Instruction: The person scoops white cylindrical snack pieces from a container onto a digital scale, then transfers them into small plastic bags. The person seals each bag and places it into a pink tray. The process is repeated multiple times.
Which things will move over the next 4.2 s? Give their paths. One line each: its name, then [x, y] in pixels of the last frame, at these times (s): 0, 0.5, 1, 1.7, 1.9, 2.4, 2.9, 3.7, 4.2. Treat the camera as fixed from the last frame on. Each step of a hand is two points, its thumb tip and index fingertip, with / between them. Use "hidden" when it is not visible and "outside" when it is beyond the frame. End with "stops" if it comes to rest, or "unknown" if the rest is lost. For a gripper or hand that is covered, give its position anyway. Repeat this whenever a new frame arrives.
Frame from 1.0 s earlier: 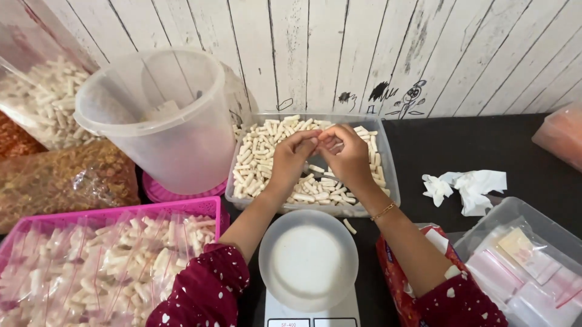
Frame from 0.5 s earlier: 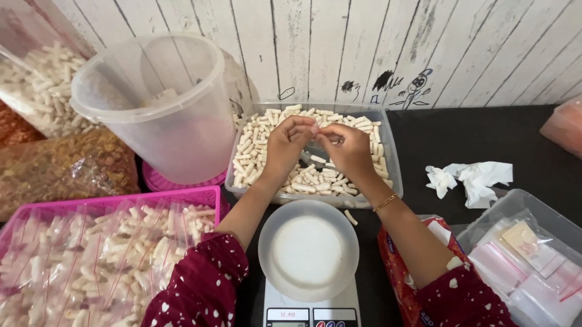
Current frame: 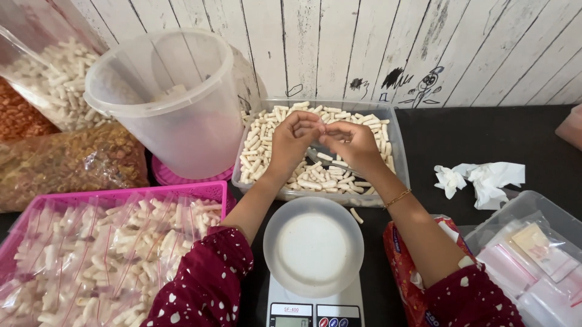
metal spoon: [331, 163] [331, 163] [331, 163] hidden hidden hidden hidden [343, 165] [364, 139]
left hand: [324, 130]/[319, 117] [324, 133]/[321, 120] [324, 133]/[319, 125] [321, 137]/[318, 125] [324, 141]/[326, 127] [328, 148]/[333, 111] [328, 150]/[331, 137] [330, 151]/[315, 137] [327, 149]/[313, 137]
right hand: [319, 138]/[321, 129] [325, 137]/[321, 131] [322, 135]/[322, 135] [328, 139]/[322, 135] [327, 141]/[324, 141] [337, 136]/[322, 138] [326, 150]/[316, 134] [365, 175]/[373, 175] [369, 112]/[372, 117]

